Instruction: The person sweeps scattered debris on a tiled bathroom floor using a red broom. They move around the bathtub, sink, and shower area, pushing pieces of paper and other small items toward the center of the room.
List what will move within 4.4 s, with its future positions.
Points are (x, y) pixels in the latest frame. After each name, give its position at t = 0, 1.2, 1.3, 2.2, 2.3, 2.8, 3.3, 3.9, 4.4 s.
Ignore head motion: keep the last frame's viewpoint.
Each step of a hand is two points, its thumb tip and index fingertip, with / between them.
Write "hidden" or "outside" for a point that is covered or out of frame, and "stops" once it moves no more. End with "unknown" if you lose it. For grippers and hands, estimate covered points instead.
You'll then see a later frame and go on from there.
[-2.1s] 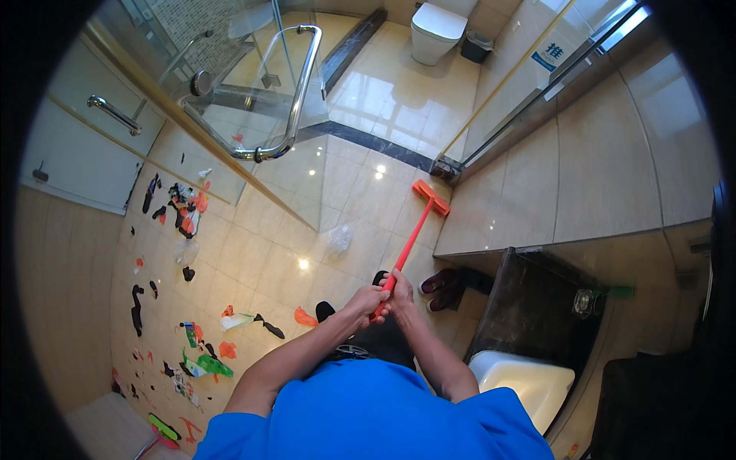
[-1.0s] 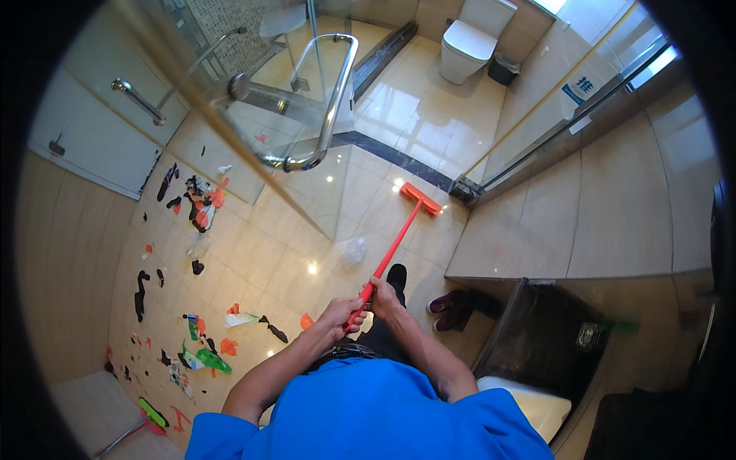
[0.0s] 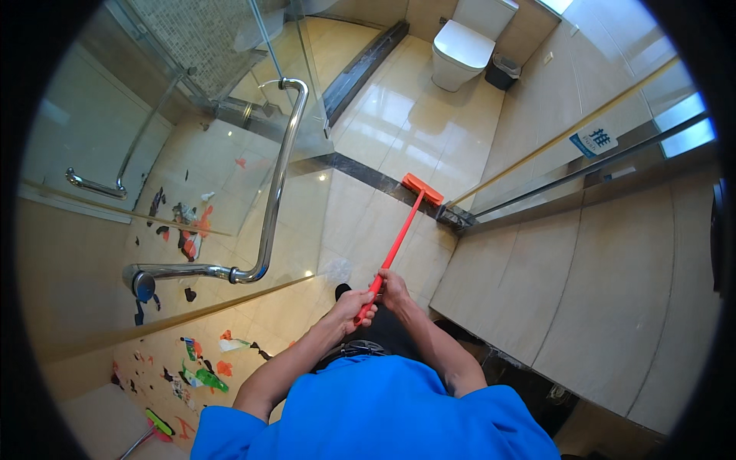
red long-handled broom: (398, 240) (419, 200) (416, 203) (388, 211) (378, 217) (380, 201) (362, 220) (356, 216) (354, 195)
left hand: (372, 292)/(377, 297) (398, 244)/(399, 250) (392, 250)/(394, 255) (362, 264)/(366, 266) (346, 278)/(350, 279) (362, 249)/(366, 251) (344, 284)/(350, 283) (337, 279)/(343, 276) (343, 252)/(348, 251)
right hand: (381, 270)/(376, 277) (397, 223)/(399, 228) (393, 227)/(395, 233) (368, 234)/(368, 242) (354, 244)/(358, 255) (361, 225)/(363, 236) (343, 258)/(349, 266) (336, 252)/(343, 263) (340, 228)/(348, 238)

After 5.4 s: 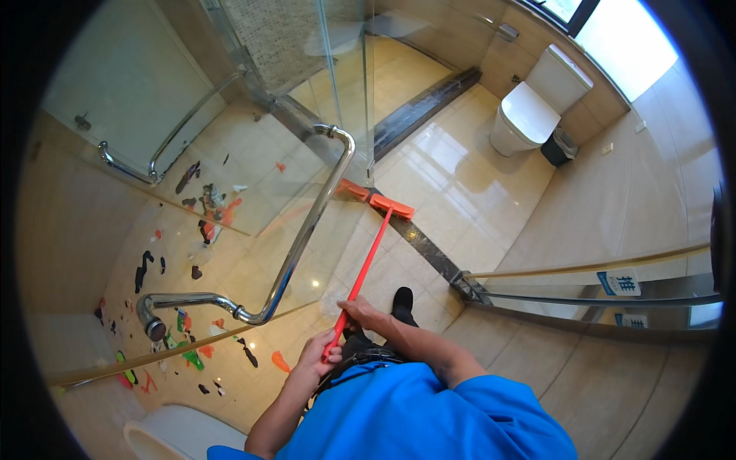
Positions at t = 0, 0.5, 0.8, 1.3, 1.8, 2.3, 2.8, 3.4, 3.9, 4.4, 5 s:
red long-handled broom: (367, 263) (381, 269) (395, 261) (397, 274) (416, 290) (393, 279) (415, 290) (468, 243) (455, 255) (467, 247) (484, 220)
left hand: (332, 331)/(339, 329) (346, 332)/(352, 329) (363, 314)/(369, 313) (360, 329)/(366, 327) (373, 335)/(377, 335) (354, 334)/(360, 333) (372, 335)/(377, 334) (437, 278)/(439, 280) (404, 281)/(404, 285) (426, 270)/(426, 271) (448, 226)/(447, 228)
right hand: (339, 300)/(344, 312) (354, 301)/(357, 310) (369, 287)/(373, 295) (370, 299)/(371, 305) (383, 309)/(385, 314) (363, 303)/(364, 308) (384, 310)/(385, 312) (441, 258)/(441, 263) (416, 270)/(412, 277) (434, 261)/(433, 265) (448, 237)/(447, 238)

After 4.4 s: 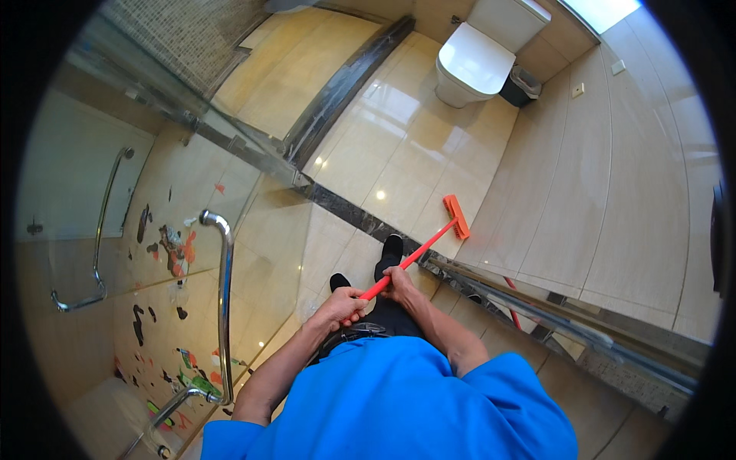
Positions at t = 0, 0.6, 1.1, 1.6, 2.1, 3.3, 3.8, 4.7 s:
red long-handled broom: (415, 255) (431, 218) (439, 194) (470, 138) (484, 117) (505, 80) (503, 82) (514, 81)
left hand: (367, 302)/(368, 301) (381, 253)/(382, 250) (394, 214)/(397, 217) (432, 137)/(431, 142) (450, 118)/(444, 123) (483, 73)/(480, 78) (486, 80)/(488, 84) (501, 84)/(500, 90)
right hand: (384, 270)/(384, 275) (395, 239)/(394, 241) (407, 207)/(405, 211) (436, 147)/(437, 153) (449, 130)/(451, 134) (476, 90)/(478, 95) (476, 96)/(477, 99) (489, 93)/(490, 96)

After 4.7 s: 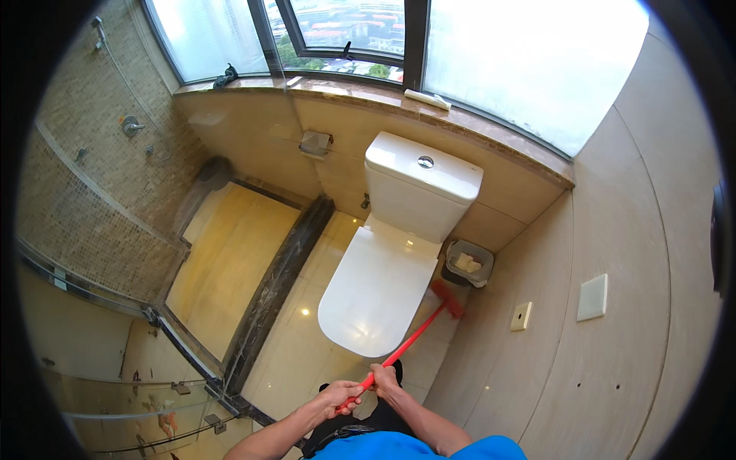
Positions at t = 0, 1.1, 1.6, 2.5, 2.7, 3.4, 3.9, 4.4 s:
red long-handled broom: (408, 342) (415, 344) (420, 338) (422, 337) (419, 340) (398, 354) (412, 342) (389, 361)
left hand: (362, 388)/(366, 389) (376, 392)/(379, 394) (382, 385)/(386, 388) (385, 383)/(389, 386) (380, 387)/(384, 390) (358, 401)/(362, 403) (377, 386)/(381, 388) (338, 409)/(343, 412)
right hand: (373, 365)/(373, 370) (382, 366)/(383, 370) (390, 359)/(391, 365) (392, 358)/(393, 364) (388, 362)/(389, 368) (369, 373)/(369, 380) (386, 359)/(387, 366) (354, 382)/(356, 390)

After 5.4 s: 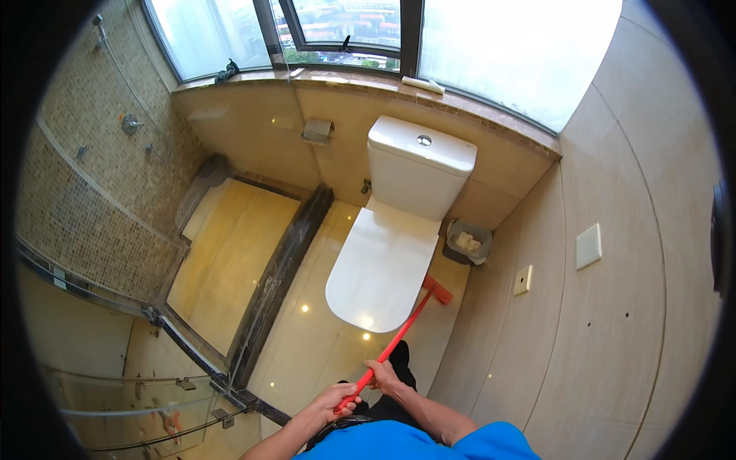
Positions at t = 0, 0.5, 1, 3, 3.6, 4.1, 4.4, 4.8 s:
red long-handled broom: (398, 337) (416, 319) (408, 328) (368, 374) (400, 337) (380, 366) (350, 395) (354, 391)
left hand: (354, 385)/(359, 388) (378, 366)/(382, 368) (370, 375)/(375, 377) (330, 419)/(334, 421) (363, 385)/(367, 389) (340, 414)/(344, 415) (303, 437)/(306, 438) (313, 436)/(316, 435)
right hand: (368, 359)/(370, 368) (386, 342)/(390, 350) (380, 349)/(384, 358) (344, 390)/(346, 395) (374, 359)/(377, 363) (353, 386)/(356, 390) (321, 409)/(323, 414) (328, 406)/(330, 413)

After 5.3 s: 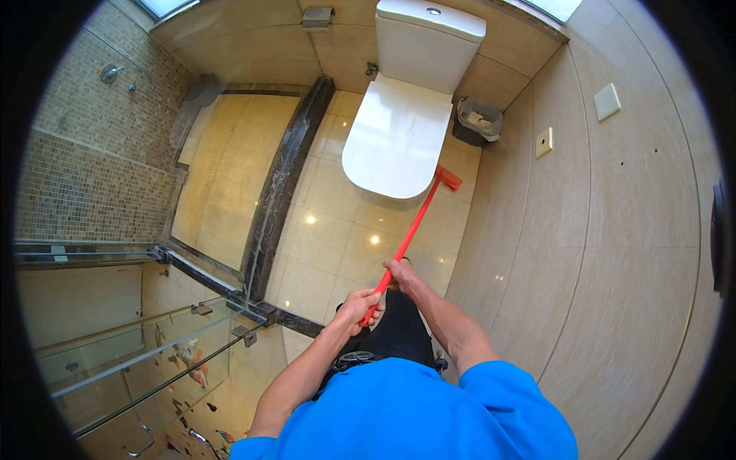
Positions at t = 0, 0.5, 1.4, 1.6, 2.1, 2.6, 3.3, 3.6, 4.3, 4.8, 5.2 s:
red long-handled broom: (409, 236) (378, 280) (430, 231) (409, 260) (420, 250) (449, 200) (409, 263) (405, 267) (419, 242) (386, 291) (400, 262)
left hand: (378, 295)/(381, 296) (324, 347)/(328, 343) (394, 297)/(393, 286) (365, 323)/(367, 312) (376, 315)/(379, 307) (431, 247)/(435, 245) (354, 331)/(357, 323) (354, 334)/(358, 325) (379, 310)/(385, 302) (327, 348)/(333, 339) (343, 323)/(344, 315)
right hand: (384, 264)/(387, 271) (341, 311)/(343, 322) (399, 264)/(403, 271) (376, 289)/(377, 300) (376, 292)/(376, 298) (424, 230)/(423, 238) (356, 308)/(352, 316) (357, 312)/(354, 318) (382, 283)/(382, 291) (335, 322)/(335, 332) (374, 275)/(373, 281)

